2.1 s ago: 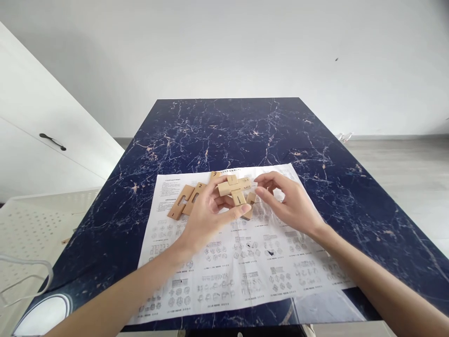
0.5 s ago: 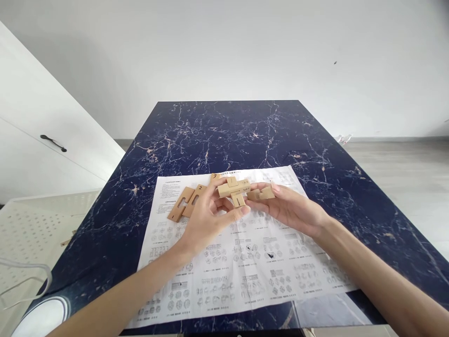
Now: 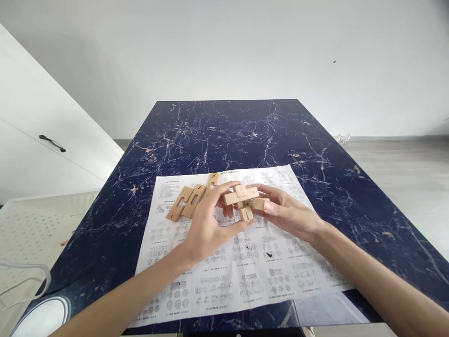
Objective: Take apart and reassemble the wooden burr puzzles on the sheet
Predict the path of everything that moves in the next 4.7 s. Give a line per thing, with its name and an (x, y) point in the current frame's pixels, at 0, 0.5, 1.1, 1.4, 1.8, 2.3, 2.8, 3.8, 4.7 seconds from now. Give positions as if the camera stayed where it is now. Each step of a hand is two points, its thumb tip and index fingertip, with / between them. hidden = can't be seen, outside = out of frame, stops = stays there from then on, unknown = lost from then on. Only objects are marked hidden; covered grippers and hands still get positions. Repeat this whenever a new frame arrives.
wooden block burr puzzle: (241, 199) (242, 201) (243, 203) (244, 205) (245, 206) (243, 202) (245, 209) (290, 170) (291, 170)
flat slotted wooden piece 2: (213, 181) (213, 181) (213, 181) (213, 181) (213, 181) (213, 181) (213, 181) (213, 181) (222, 193)
left hand: (255, 222)/(241, 186) (249, 219)/(242, 189) (252, 222)/(241, 191) (251, 223)/(245, 193) (251, 227)/(247, 193) (257, 227)/(244, 189) (256, 232)/(248, 193) (223, 196)/(211, 176) (228, 201)/(215, 180)
right hand: (259, 206)/(242, 194) (251, 209)/(249, 196) (252, 210)/(248, 194) (249, 211)/(244, 198) (252, 210)/(242, 199) (253, 200)/(249, 197) (255, 197)/(266, 221) (284, 170)/(283, 175) (256, 187)/(265, 196)

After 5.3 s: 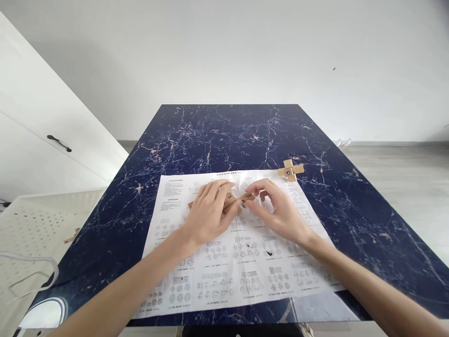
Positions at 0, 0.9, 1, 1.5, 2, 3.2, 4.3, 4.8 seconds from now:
flat slotted wooden piece 1: (193, 204) (210, 183) (208, 179) (215, 189) (214, 182) hidden (210, 187) (210, 187)
flat slotted wooden piece 3: (229, 199) (219, 202) (219, 202) (219, 202) (225, 197) (225, 186) (236, 183) (240, 188)
flat slotted wooden piece 2: (248, 198) (245, 208) (243, 206) (242, 198) (243, 196) (256, 185) (253, 193) (255, 196)
left hand: (237, 203)/(236, 187) (216, 179)/(216, 173) (210, 175)/(214, 169) (218, 173)/(218, 172) (220, 188)/(217, 168) (231, 189)/(224, 198) (240, 201)/(246, 185) (242, 208)/(244, 175)
right hand: (248, 201)/(247, 195) (241, 209)/(249, 214) (243, 205)/(248, 211) (247, 197)/(252, 210) (248, 195)/(252, 209) (262, 179)/(261, 197) (253, 195)/(252, 201) (251, 198)/(252, 207)

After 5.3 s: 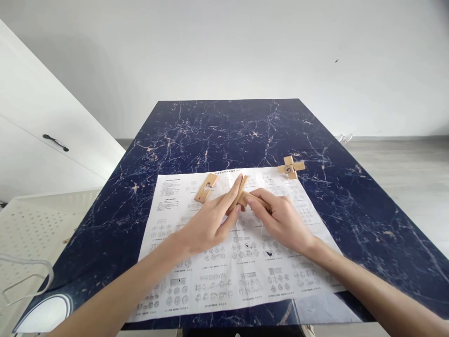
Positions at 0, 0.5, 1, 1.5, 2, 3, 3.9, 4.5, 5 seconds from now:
flat slotted wooden piece 1: (206, 188) (206, 188) (206, 188) (206, 188) (209, 184) (239, 198) (236, 206) (236, 214) (237, 216)
flat slotted wooden piece 3: (240, 192) (241, 197) (241, 198) (247, 188) (257, 179) (256, 179) (247, 189) (244, 192) (243, 193)
flat slotted wooden piece 2: (249, 200) (248, 205) (244, 206) (250, 193) (258, 183) (258, 182) (253, 201) (253, 206) (253, 209)
left hand: (241, 210)/(245, 175) (245, 213)/(252, 182) (239, 213)/(248, 183) (233, 203)/(235, 174) (215, 186)/(202, 193) (233, 189)/(234, 202) (233, 193)/(236, 197) (239, 200)/(243, 205) (240, 198)/(241, 205)
right hand: (248, 199)/(249, 211) (248, 196)/(248, 214) (245, 198)/(247, 216) (256, 183)/(249, 202) (266, 174)/(258, 190) (264, 173)/(257, 191) (248, 187)/(253, 208) (245, 192)/(258, 214) (243, 195)/(255, 216)

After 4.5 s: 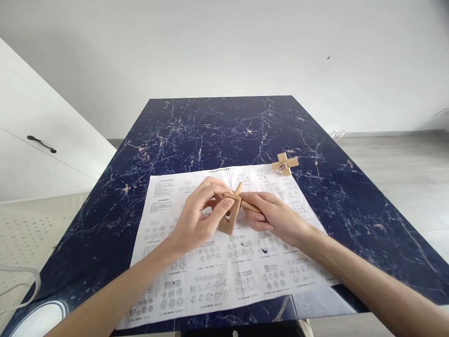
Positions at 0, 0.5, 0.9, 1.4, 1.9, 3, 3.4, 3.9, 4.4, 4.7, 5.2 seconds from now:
flat slotted wooden piece 1: (229, 214) (230, 217) (230, 217) (229, 215) (225, 222) (232, 213) (234, 208) (237, 209) (236, 210) (238, 204) (239, 204)
flat slotted wooden piece 3: (238, 191) (237, 193) (237, 194) (227, 216) (226, 217) (235, 200) (239, 188) (241, 190) (240, 198) (242, 202) (241, 205)
flat slotted wooden piece 2: (247, 205) (247, 207) (248, 211) (246, 216) (244, 224) (243, 214) (243, 207) (245, 208) (244, 210) (245, 206) (250, 202)
left hand: (233, 199)/(237, 205) (233, 198)/(234, 204) (232, 196)/(233, 203) (231, 194)/(231, 199) (235, 191)/(238, 196) (228, 188)/(249, 199) (235, 203)/(236, 174) (240, 205)/(243, 178) (239, 207)/(246, 196) (252, 238)/(248, 200) (253, 238)/(244, 179)
right hand: (239, 191)/(253, 213) (237, 194)/(249, 215) (236, 197)/(263, 215) (233, 201)/(262, 225) (229, 233)/(243, 243) (242, 195)/(262, 230) (247, 187)/(255, 226) (246, 189)/(257, 228) (249, 189)/(255, 229) (253, 184)/(262, 224) (261, 180)/(266, 221)

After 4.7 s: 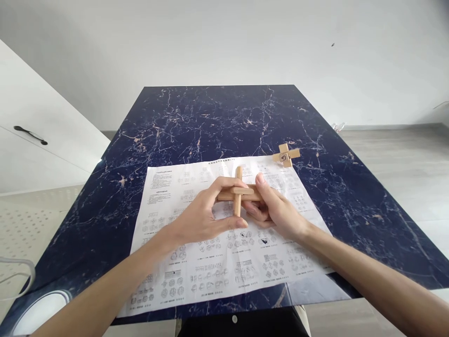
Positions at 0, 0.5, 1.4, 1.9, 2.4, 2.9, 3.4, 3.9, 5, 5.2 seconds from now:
flat slotted wooden piece 1: (238, 194) (239, 194) (245, 192) (265, 169) (309, 178) (304, 174) stops
flat slotted wooden piece 3: (243, 191) (241, 195) (246, 200) (260, 163) (302, 176) (298, 170) stops
flat slotted wooden piece 2: (246, 196) (250, 192) (254, 194) (271, 172) (311, 183) (310, 178) stops
left hand: (252, 228)/(249, 190) (253, 228)/(244, 168) (250, 224)/(250, 176) (244, 213)/(229, 152) (244, 210)/(239, 171) (224, 201)/(224, 185) (164, 250)/(153, 215) (162, 258)/(149, 224) (162, 255)/(144, 221) (161, 256)/(144, 222)
right hand: (253, 174)/(262, 215) (262, 170)/(266, 211) (255, 169)/(266, 214) (270, 168)/(279, 199) (313, 182)/(312, 198) (311, 235)/(317, 249) (311, 241)/(311, 252) (322, 243)/(319, 253) stops

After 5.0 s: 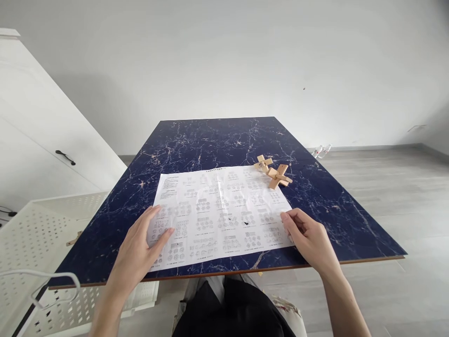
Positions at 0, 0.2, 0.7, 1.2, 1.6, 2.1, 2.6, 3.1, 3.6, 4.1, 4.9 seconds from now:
wooden block burr puzzle: (263, 164) (263, 164) (263, 164) (263, 164) (263, 164) (263, 164) (261, 164) (230, 165) (207, 191) (204, 195) (209, 196)
left hand: (170, 228)/(159, 207) (170, 228)/(159, 208) (169, 229)/(160, 208) (167, 224)/(163, 205) (198, 197)/(195, 177) (202, 172)/(198, 155) (181, 158)/(183, 150) (195, 179)/(197, 166) (212, 208)/(209, 175) (209, 201)/(206, 171) (209, 204)/(215, 186)
right hand: (282, 214)/(285, 229) (281, 216)/(284, 229) (281, 216)/(283, 229) (280, 214)/(282, 229) (277, 214)/(280, 229) (267, 190)/(267, 194) (266, 156)/(269, 159) (234, 165)/(235, 166) (207, 194)/(210, 189) (216, 187)/(214, 183) (212, 195)/(226, 201)

